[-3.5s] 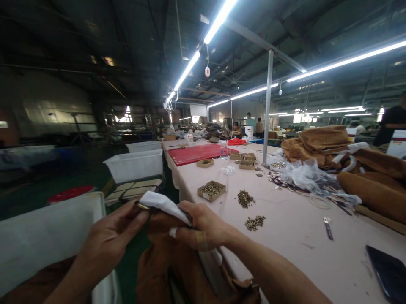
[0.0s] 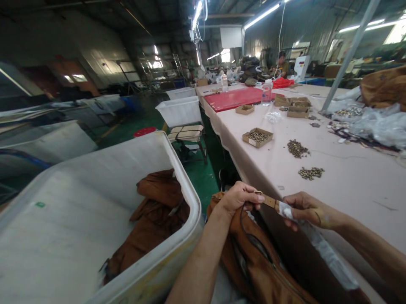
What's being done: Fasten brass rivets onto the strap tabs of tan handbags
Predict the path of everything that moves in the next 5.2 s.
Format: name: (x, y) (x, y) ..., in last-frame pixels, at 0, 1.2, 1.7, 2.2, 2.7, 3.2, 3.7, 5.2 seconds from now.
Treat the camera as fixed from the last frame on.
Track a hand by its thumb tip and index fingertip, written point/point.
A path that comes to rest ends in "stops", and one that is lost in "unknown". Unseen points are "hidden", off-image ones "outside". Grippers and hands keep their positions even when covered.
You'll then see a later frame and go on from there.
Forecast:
tan handbag with white-wrapped strap: (257, 253) (239, 230) (234, 224) (241, 242) (246, 254) (250, 260) (250, 269) (251, 282)
brass rivet post: hidden hidden hidden hidden (278, 188) (266, 204) (262, 205) (265, 210)
left hand: (267, 199)/(263, 206) (262, 199)/(263, 206) (260, 196)/(261, 203) (262, 201)/(264, 205) (261, 204)/(263, 205) (257, 207)/(259, 207) (261, 212)/(262, 210) (265, 218)/(266, 214)
right hand: (288, 214)/(287, 220) (302, 150)/(305, 150) (307, 151)/(310, 152) (308, 155)/(313, 155) (288, 195)/(281, 191) (282, 219)/(270, 212) (279, 217)/(268, 214) (275, 217)/(274, 218)

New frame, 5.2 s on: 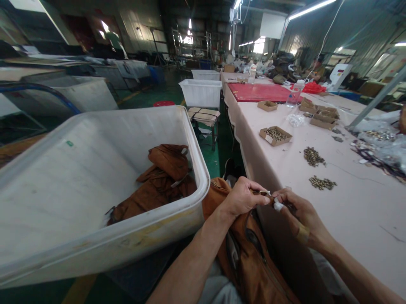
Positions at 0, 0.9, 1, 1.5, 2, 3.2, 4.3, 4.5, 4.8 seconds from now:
tan handbag with white-wrapped strap: (246, 252) (251, 268) (250, 270) (253, 273) (264, 236) (251, 205) (252, 242) stops
brass rivet cap: hidden hidden hidden hidden hidden (324, 179) (285, 189) stops
left hand: (272, 202)/(272, 200) (277, 214)/(278, 207) (276, 216)/(277, 207) (280, 224)/(285, 211) (283, 193)/(280, 192) (281, 186)/(280, 189) (279, 199)/(280, 202) (277, 200)/(276, 204) (276, 201)/(277, 204)
right hand: (281, 205)/(278, 206) (282, 210)/(285, 208) (283, 214)/(283, 208) (298, 211)/(297, 207) (293, 196)/(290, 188) (324, 183)/(325, 188) (294, 198)/(288, 197) (289, 198)/(283, 198) (288, 198)/(288, 201)

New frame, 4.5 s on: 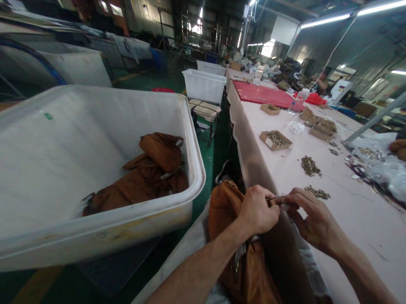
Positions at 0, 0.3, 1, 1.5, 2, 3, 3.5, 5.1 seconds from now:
tan handbag with white-wrapped strap: (244, 253) (244, 254) (251, 264) (254, 273) (250, 253) (272, 235) (294, 249) (265, 219)
left hand: (278, 209)/(275, 213) (276, 209)/(277, 213) (282, 220)/(283, 219) (278, 226)/(286, 207) (262, 187)/(258, 179) (307, 134)/(308, 125) (285, 153)/(307, 141) (277, 188)/(267, 196)
right hand: (291, 208)/(284, 207) (289, 208)/(289, 211) (291, 214)/(287, 208) (289, 226)/(283, 223) (299, 241)/(289, 221) (295, 204)/(307, 182) (333, 207)/(330, 189) (324, 175)/(325, 179)

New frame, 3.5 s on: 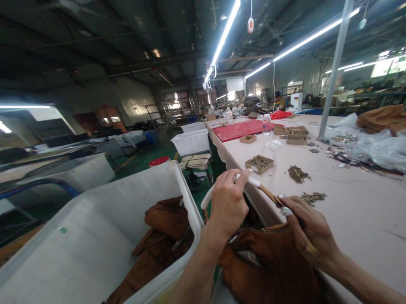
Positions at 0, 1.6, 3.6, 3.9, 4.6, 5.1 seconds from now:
tan handbag with white-wrapped strap: (266, 266) (256, 249) hidden (252, 229) (253, 265) (254, 239)
brass rivet post: hidden hidden hidden (280, 173) (256, 224) (255, 212)
left hand: (240, 189)/(250, 174) (256, 215)/(254, 225) unknown
right hand: (290, 215)/(279, 202) (308, 179)/(312, 183) unknown

